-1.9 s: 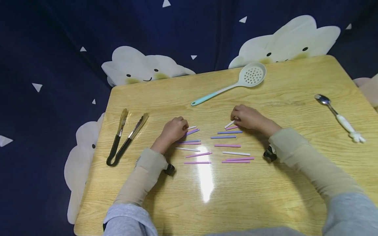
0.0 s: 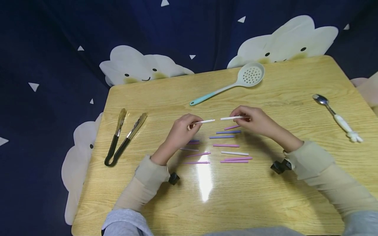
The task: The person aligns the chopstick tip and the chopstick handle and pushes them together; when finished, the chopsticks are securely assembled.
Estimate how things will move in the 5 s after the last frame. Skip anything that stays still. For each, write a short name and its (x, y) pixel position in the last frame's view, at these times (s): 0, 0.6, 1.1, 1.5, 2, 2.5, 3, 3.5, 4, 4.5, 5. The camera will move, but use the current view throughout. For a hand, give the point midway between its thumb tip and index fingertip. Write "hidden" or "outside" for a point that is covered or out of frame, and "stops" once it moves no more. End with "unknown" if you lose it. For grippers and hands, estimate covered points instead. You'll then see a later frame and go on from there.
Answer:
white chopstick tip: (204, 122) (206, 123) (207, 123) (207, 122) (208, 123) (209, 125) (209, 124) (210, 125) (210, 121) (209, 116) (257, 100)
white chopstick handle: (233, 118) (231, 119) (230, 120) (229, 120) (229, 121) (230, 122) (230, 122) (231, 123) (231, 121) (233, 119) (273, 118)
left hand: (204, 123) (206, 124) (206, 123) (206, 124) (207, 125) (209, 127) (208, 127) (209, 127) (209, 123) (204, 115) (194, 122)
right hand: (234, 119) (232, 120) (232, 121) (231, 121) (230, 122) (231, 124) (230, 124) (230, 124) (232, 120) (241, 119) (277, 123)

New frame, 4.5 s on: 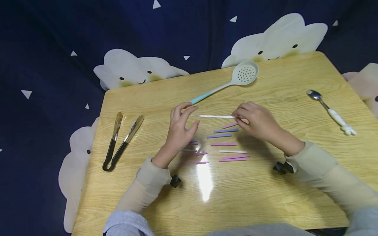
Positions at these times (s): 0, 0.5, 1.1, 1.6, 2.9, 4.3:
white chopstick tip: (206, 116) (252, 98) (269, 107) stops
white chopstick handle: (227, 117) (266, 114) (277, 124) (274, 121) stops
pink chopstick tip: hidden hidden (188, 132) (188, 132) (187, 133) (190, 115)
pink chopstick handle: (231, 125) (231, 125) (231, 125) (231, 125) (232, 123) (229, 107)
left hand: (200, 115) (190, 122) (186, 124) (185, 126) (184, 136) (190, 117)
right hand: (236, 118) (272, 120) (280, 128) (272, 115) (237, 123) (239, 113)

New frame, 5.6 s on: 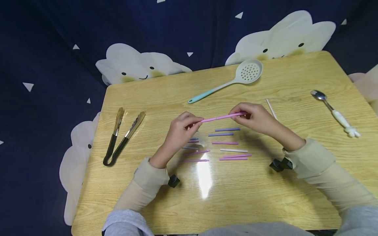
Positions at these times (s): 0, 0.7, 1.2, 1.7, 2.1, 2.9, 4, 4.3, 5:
pink chopstick tip: (204, 121) (207, 123) (207, 123) (207, 124) (206, 120) (221, 104) (268, 109) stops
pink chopstick handle: (231, 115) (230, 119) (230, 119) (230, 120) (231, 118) (244, 114) (276, 126) (273, 124) (273, 124)
left hand: (205, 122) (206, 124) (206, 125) (207, 125) (206, 122) (196, 109) (188, 119) (189, 126) (187, 135)
right hand: (234, 117) (232, 120) (232, 121) (232, 121) (232, 119) (249, 117) (278, 130) (278, 130) (255, 123)

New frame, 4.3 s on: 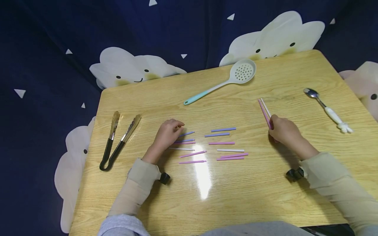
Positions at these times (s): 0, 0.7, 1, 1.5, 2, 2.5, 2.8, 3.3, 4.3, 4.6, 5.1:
blue chopstick tip: (186, 134) (186, 134) (186, 134) (186, 134) (186, 133) (185, 126) (188, 123) (191, 120) (201, 121) stops
blue chopstick handle: (224, 130) (224, 130) (224, 130) (222, 129) (221, 128) (222, 117) (225, 116) (228, 114) (226, 118) stops
left hand: (185, 127) (183, 136) (183, 137) (183, 136) (182, 134) (182, 128) (185, 125) (190, 122) (199, 123) (200, 125) (201, 126)
right hand: (272, 128) (250, 122) (237, 127) (229, 128) (227, 126) (228, 117) (231, 116) (233, 115) (228, 119) stops

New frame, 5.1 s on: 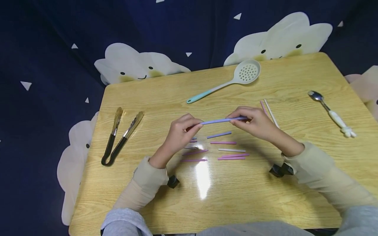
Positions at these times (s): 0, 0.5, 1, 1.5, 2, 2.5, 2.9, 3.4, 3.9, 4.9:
blue chopstick tip: (206, 123) (206, 121) (225, 98) (256, 103) (259, 106) stops
blue chopstick handle: (229, 119) (229, 119) (243, 111) (264, 121) stops
blue chopstick tip: (193, 139) (193, 139) (193, 139) (193, 139) (193, 139) (193, 139) (193, 139) (189, 139) (188, 140) (192, 124)
blue chopstick handle: (219, 135) (219, 135) (219, 135) (219, 135) (219, 135) (219, 135) (219, 135) (218, 135) (218, 136) (226, 116)
left hand: (204, 125) (204, 123) (191, 114) (187, 117) (186, 120) (186, 125) (187, 137) (186, 141) (185, 141) (191, 125)
right hand: (231, 121) (231, 121) (251, 118) (267, 126) (269, 128) (262, 121) (239, 127) (223, 134) (222, 135) (230, 116)

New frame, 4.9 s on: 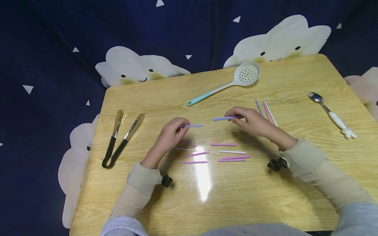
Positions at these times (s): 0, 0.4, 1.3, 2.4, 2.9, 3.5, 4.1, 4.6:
blue chopstick tip: (191, 126) (195, 121) (200, 121) (203, 123) (204, 123) (203, 122) (247, 100) (255, 107)
blue chopstick handle: (226, 118) (227, 118) (226, 117) (228, 119) (228, 120) (224, 123) (257, 117) (261, 123)
left hand: (191, 126) (194, 122) (198, 123) (201, 123) (203, 124) (200, 120) (183, 116) (182, 119)
right hand: (230, 118) (230, 118) (228, 118) (228, 120) (229, 121) (230, 123) (260, 121) (262, 121)

